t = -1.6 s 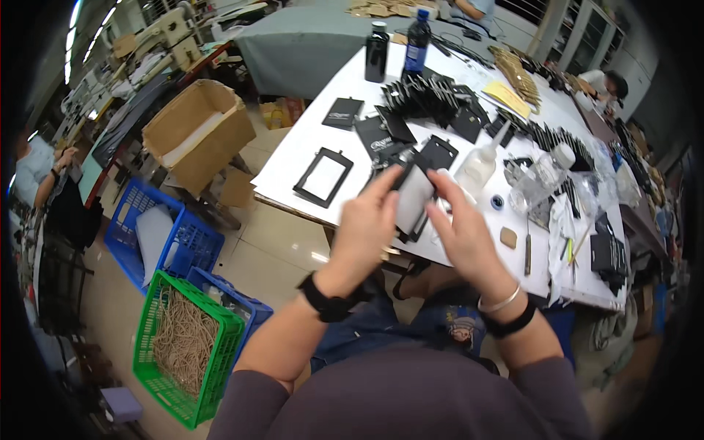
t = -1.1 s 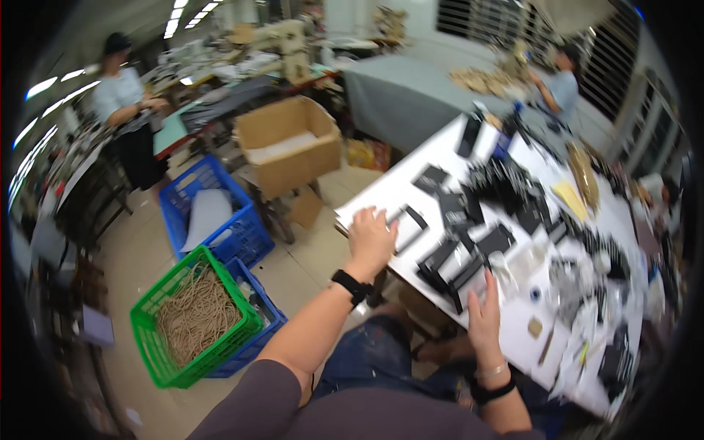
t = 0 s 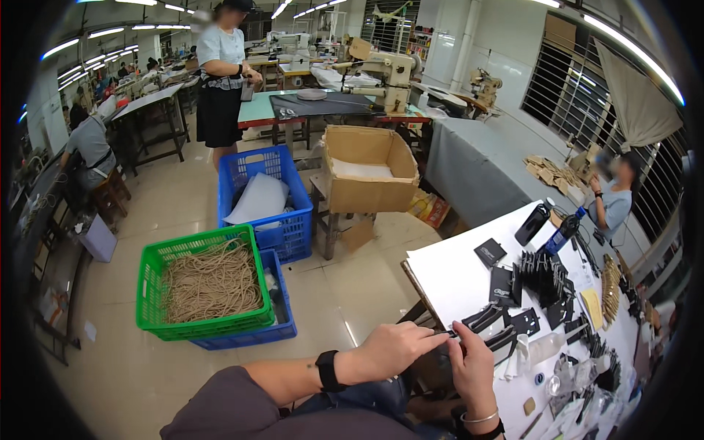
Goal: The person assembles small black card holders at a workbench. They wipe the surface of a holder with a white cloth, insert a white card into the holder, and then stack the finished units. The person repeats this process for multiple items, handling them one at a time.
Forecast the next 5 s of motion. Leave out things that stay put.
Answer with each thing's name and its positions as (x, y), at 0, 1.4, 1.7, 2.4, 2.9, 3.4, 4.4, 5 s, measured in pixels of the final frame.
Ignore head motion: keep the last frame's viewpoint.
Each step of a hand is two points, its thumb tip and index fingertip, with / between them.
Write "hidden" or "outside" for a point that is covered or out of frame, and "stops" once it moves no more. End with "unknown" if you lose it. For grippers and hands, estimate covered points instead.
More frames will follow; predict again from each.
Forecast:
black card holder with white window: (445, 335) (418, 424) (418, 427) (514, 353) (501, 353) (507, 326) (494, 315) (487, 327)
stack of black card holders: (483, 322) (483, 322) (483, 322) (483, 322) (489, 334) (493, 309) (482, 298) (491, 308)
left hand: (423, 348)/(442, 335) (404, 416)/(423, 417) (401, 419)/(418, 421) (498, 350)/(510, 334) (503, 321)/(481, 292) (506, 307)/(486, 270) (477, 309)/(475, 263) (474, 341)/(474, 287)
right hand: (452, 343)/(459, 326) (440, 428)/(436, 424) (438, 436)/(439, 434) (495, 361)/(503, 353) (488, 355)/(497, 348) (491, 332)/(496, 323) (506, 309)/(486, 298) (509, 328)/(509, 304)

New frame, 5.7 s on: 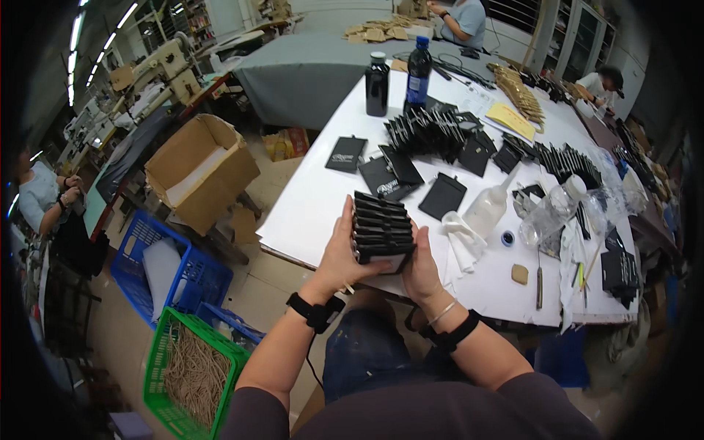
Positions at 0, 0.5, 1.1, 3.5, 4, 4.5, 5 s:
black card holder with white window: (386, 261) (334, 233) (326, 230) (336, 229) stops
stack of black card holders: (382, 231) (330, 211) (316, 219) (314, 225) stops
left hand: (389, 268)/(347, 196) (348, 229)/(293, 171) (339, 211)/(286, 187) (428, 280)/(424, 248) (432, 280)/(425, 253) (427, 286)/(425, 262) unknown
right hand: (425, 223)/(392, 209) (406, 226)/(384, 219) (395, 247)/(380, 235) unknown

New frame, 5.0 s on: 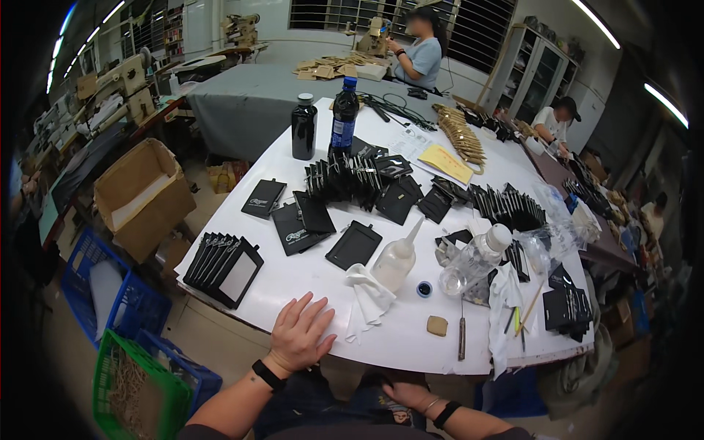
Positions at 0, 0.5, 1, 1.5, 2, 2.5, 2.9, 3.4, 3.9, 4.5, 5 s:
right hand: (381, 385)/(381, 370) (380, 386)/(379, 371) outside/(313, 439) outside outside outside/(303, 436) outside/(303, 439) outside/(294, 437) outside/(300, 439) (392, 375)/(390, 364) (392, 372)/(392, 357)

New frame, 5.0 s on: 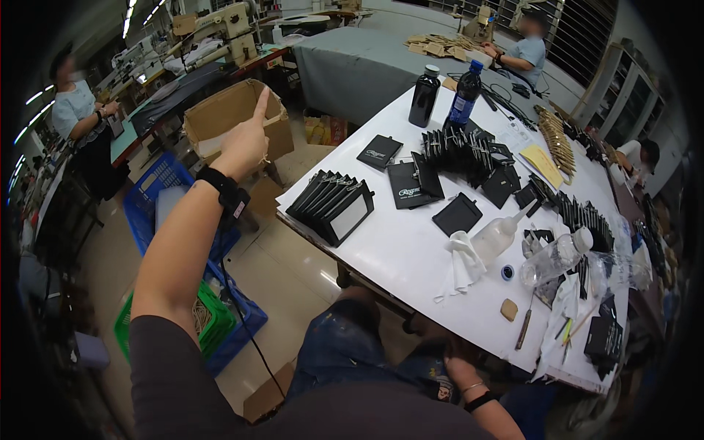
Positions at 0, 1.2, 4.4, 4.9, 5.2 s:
left hand: (262, 143)/(263, 93) (314, 324)/(380, 267) unknown

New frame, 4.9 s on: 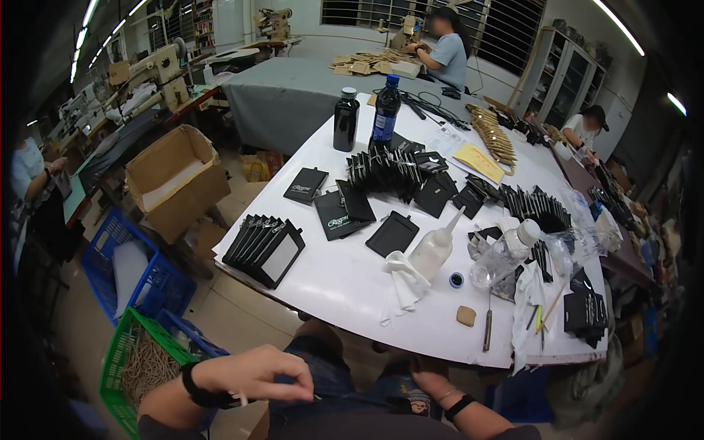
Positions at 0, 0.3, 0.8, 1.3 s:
left hand: (304, 401)/(302, 400) (299, 393)/(281, 378) (316, 396)/(284, 371) (315, 400)/(295, 365)

